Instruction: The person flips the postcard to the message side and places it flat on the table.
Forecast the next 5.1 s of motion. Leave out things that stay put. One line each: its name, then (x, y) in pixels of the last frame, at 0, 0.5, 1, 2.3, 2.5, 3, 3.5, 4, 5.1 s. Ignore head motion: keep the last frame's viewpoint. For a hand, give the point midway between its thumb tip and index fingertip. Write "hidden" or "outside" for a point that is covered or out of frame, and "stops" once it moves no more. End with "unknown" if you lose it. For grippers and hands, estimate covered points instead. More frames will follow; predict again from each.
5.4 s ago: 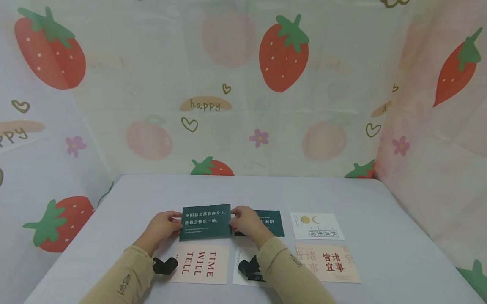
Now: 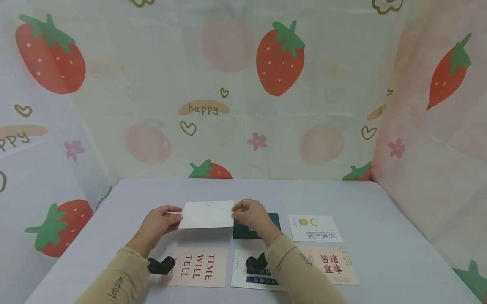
dark green postcard with long lines of text and white back: (207, 215) (207, 216) (207, 218) (207, 225) stops
left hand: (184, 209) (184, 212) (184, 215) (184, 221) (183, 222) (183, 222) (183, 221) (185, 217) (204, 209)
right hand: (230, 209) (231, 211) (230, 215) (229, 223) (229, 222) (229, 222) (229, 222) (234, 214) (255, 207)

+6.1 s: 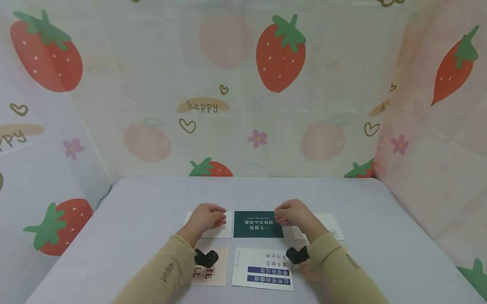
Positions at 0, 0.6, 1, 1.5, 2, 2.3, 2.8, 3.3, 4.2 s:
left hand: (224, 208) (230, 212) (231, 213) (231, 212) (233, 212) stops
right hand: (270, 208) (275, 209) (277, 211) stops

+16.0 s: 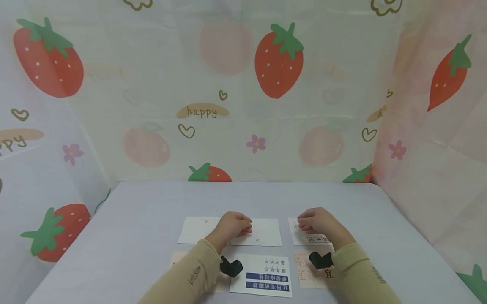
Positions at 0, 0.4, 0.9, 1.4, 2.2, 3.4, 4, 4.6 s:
left hand: (248, 217) (254, 220) (265, 220) (275, 218) (280, 220) stops
right hand: (292, 216) (303, 215) (317, 216) (325, 219) (324, 220) (326, 221) (326, 225) (327, 227)

